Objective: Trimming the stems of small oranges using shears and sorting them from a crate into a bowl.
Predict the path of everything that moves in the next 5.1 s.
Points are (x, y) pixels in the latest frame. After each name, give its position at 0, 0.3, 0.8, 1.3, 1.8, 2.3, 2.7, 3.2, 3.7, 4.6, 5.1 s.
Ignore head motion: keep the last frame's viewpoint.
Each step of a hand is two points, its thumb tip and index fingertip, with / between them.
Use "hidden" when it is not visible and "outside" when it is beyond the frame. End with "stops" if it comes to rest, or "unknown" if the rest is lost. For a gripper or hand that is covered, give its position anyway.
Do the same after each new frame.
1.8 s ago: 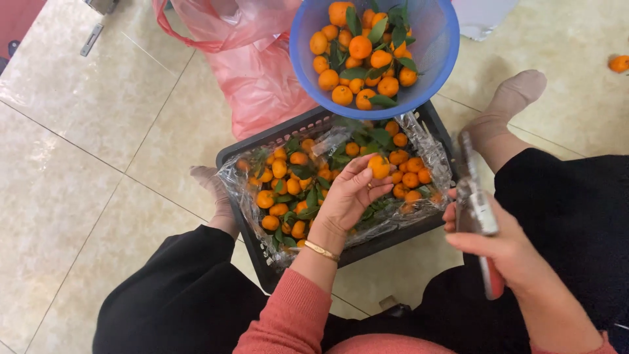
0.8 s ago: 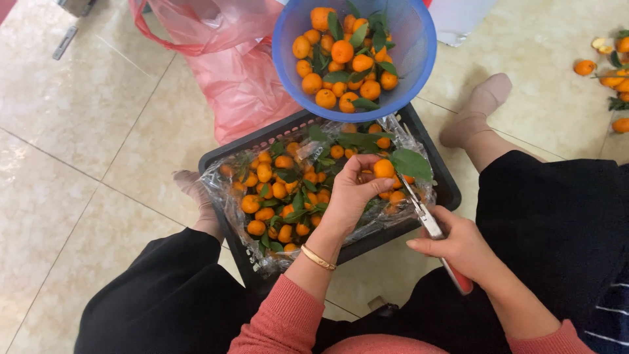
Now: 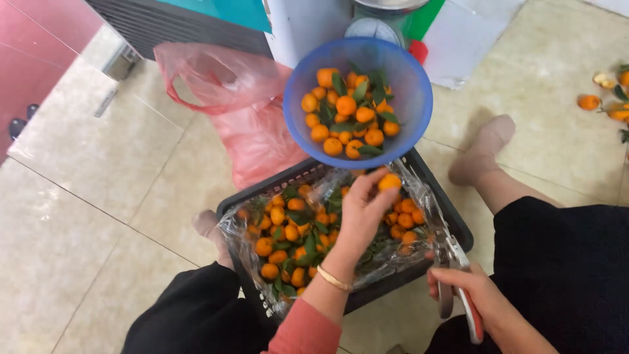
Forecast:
metal pruning shears with red grip: (453, 256) (448, 252) (448, 247) (447, 245) (438, 249) (450, 249) (467, 241) (465, 242) (456, 242) (452, 248) (447, 246)
small leafless orange: hidden hidden hidden (348, 200) (359, 204) (368, 202) (387, 202) hidden hidden hidden hidden
left hand: (392, 193)/(386, 173) (386, 126)/(366, 96) (333, 217)/(335, 216) (349, 206)/(347, 192) (353, 214)/(352, 185) (365, 217)/(364, 191) (384, 201)/(387, 200) (335, 210)/(335, 207) (330, 241)/(325, 240) (367, 232)/(368, 187) (356, 212)/(361, 186)
right hand: (439, 270)/(424, 260) (438, 271)/(423, 254) (439, 270)/(423, 245) (437, 268)/(422, 243) (429, 275)/(411, 249) (437, 276)/(420, 245) (457, 271)/(436, 241) (457, 272)/(435, 243) (450, 275)/(429, 243) (443, 279)/(421, 246) (438, 278)/(418, 247)

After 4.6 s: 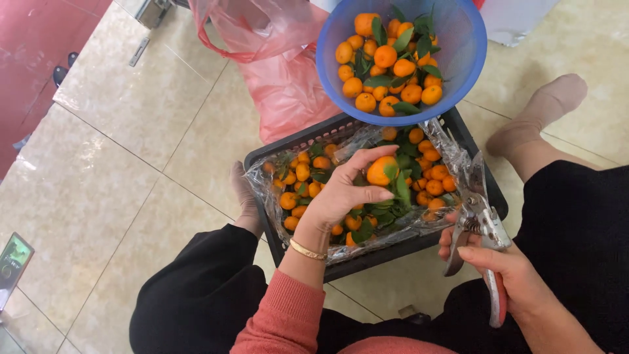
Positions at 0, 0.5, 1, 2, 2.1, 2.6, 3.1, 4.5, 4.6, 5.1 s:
metal pruning shears with red grip: (483, 222) (478, 220) (477, 224) (465, 240) (462, 241) (460, 244) (470, 238) (464, 234) (463, 229) (454, 223)
orange with long leaves: (382, 171) (386, 170) (370, 163) (396, 184) (400, 186) (407, 188) (408, 182) (445, 57) stops
left hand: (389, 199)/(394, 150) (378, 177)/(386, 149) (362, 164)/(363, 143) (381, 176)/(398, 179) (387, 182)/(399, 174) (408, 194)/(406, 180) (417, 193)/(402, 170) (372, 187)/(377, 186) (360, 198)/(361, 196) (378, 186)/(378, 162)
right hand: (468, 254)/(448, 218) (463, 253)/(444, 218) (462, 254)/(443, 219) (447, 266)/(445, 232) (445, 267)/(443, 229) (438, 270)/(444, 233) (451, 240)/(445, 244) (455, 253)/(437, 232) (454, 253)/(436, 229) (446, 247)/(429, 225)

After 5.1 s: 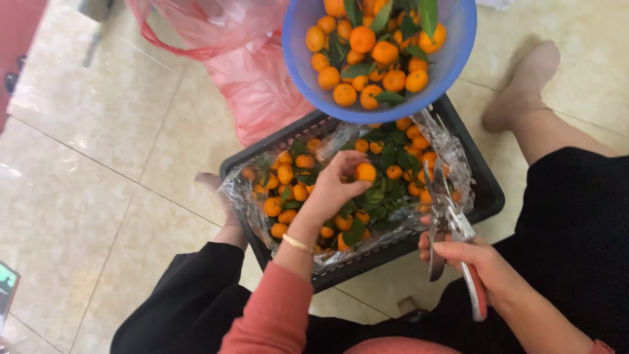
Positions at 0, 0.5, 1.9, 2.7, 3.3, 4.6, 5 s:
metal pruning shears with red grip: (451, 220) (450, 224) (455, 243) (464, 234) (464, 228) (468, 238) (449, 242)
round leafless orange: (366, 173) (368, 160) (362, 115) (385, 51) outside stops
small orange with a leafy sprig: hidden hidden hidden hidden (373, 170) (372, 182) (390, 188)
left hand: (367, 185)/(365, 157) (359, 191)/(358, 139) (348, 109)/(359, 110) (351, 186)/(348, 181) (367, 181)/(362, 148) (356, 172)/(367, 168) (381, 189)/(378, 172)
right hand: (444, 248)/(424, 222) (441, 242)/(422, 224) (447, 277)/(425, 244) (454, 267)/(432, 228) (453, 262)/(432, 222) (451, 268)/(437, 225) (429, 273)/(440, 219)

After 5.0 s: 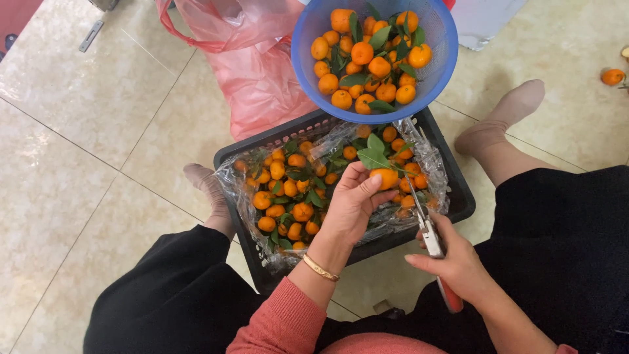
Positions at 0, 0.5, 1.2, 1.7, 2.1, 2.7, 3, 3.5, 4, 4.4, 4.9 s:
metal pruning shears with red grip: (429, 235) (435, 222) (410, 187) (412, 189) (408, 192) (406, 184) (361, 182) (354, 168) (366, 170) (363, 189) (447, 224)
left hand: (376, 178)/(374, 164) (384, 196)/(360, 153) (339, 175)/(341, 173) (347, 172)/(349, 173) (298, 153)/(298, 156) (317, 158)/(307, 152) (324, 139)/(322, 137) (304, 147)/(312, 132) (301, 170)/(296, 162) (308, 171)/(300, 155) (318, 181)/(322, 159)
right hand: (412, 261)/(423, 216) (418, 238)/(412, 221) (419, 174)/(393, 188) (421, 181)/(394, 185) (419, 183)/(395, 187) (409, 184)/(387, 187) (352, 192)/(349, 197) (336, 166)/(344, 174) (349, 170)/(363, 169) (353, 212)/(364, 192) (452, 258)/(423, 228)

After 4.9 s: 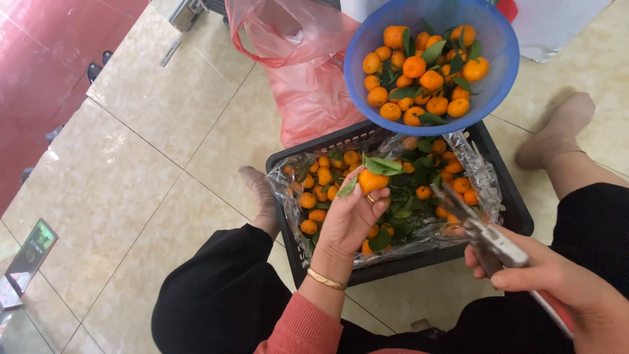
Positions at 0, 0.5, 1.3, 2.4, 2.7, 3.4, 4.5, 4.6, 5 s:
metal pruning shears with red grip: (494, 243) (506, 231) (498, 242) (478, 251) (473, 253) (473, 254) (473, 253) (473, 253) (478, 248)
orange with two leaves: (372, 180) (386, 184) (401, 178) (390, 175) (393, 177) (402, 180) (421, 189) (422, 188) (432, 187)
left hand: (359, 188)/(363, 167) (368, 175)/(404, 176) (411, 195)/(399, 159) (375, 175)/(389, 156) (390, 189)/(384, 155) (411, 201)/(396, 163) (426, 211)/(416, 173) (431, 212)/(419, 172) (435, 207)/(429, 173)
right hand: (499, 280)/(467, 245) (498, 255)/(473, 223) (482, 271)/(466, 220) (457, 281)/(453, 247) (453, 285)/(449, 249) (453, 285)/(450, 242) (453, 279)/(456, 235) (455, 278)/(457, 236) (460, 272)/(461, 238)

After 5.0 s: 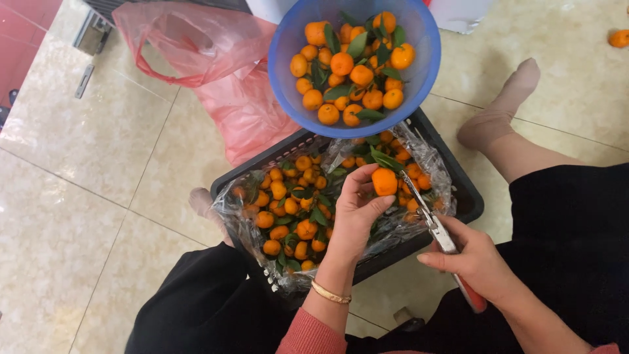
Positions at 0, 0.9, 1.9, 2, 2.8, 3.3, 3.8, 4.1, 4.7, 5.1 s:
metal pruning shears with red grip: (439, 233) (457, 229) (455, 214) (457, 218) (447, 226) (451, 221) (456, 225) (453, 228) (451, 229) (442, 227)
orange with two leaves: (384, 181) (367, 191) (372, 37) (381, 22) stops
left hand: (390, 203)/(378, 168) (351, 191)/(359, 167) (303, 41)/(311, 47) (302, 79)/(321, 66) (315, 177)/(316, 164) (363, 165)/(373, 174) (358, 190)/(356, 190) (311, 170)/(311, 173) (317, 180)/(307, 166) (334, 195)/(335, 163)
right hand: (426, 261)/(423, 225) (439, 249)/(429, 218) (441, 235)/(429, 206) (442, 238)/(430, 210) (433, 247)/(420, 213) (435, 243)/(424, 205) (439, 248)/(427, 209) (438, 254)/(425, 215) (437, 255)/(424, 213) (428, 250)/(415, 213)

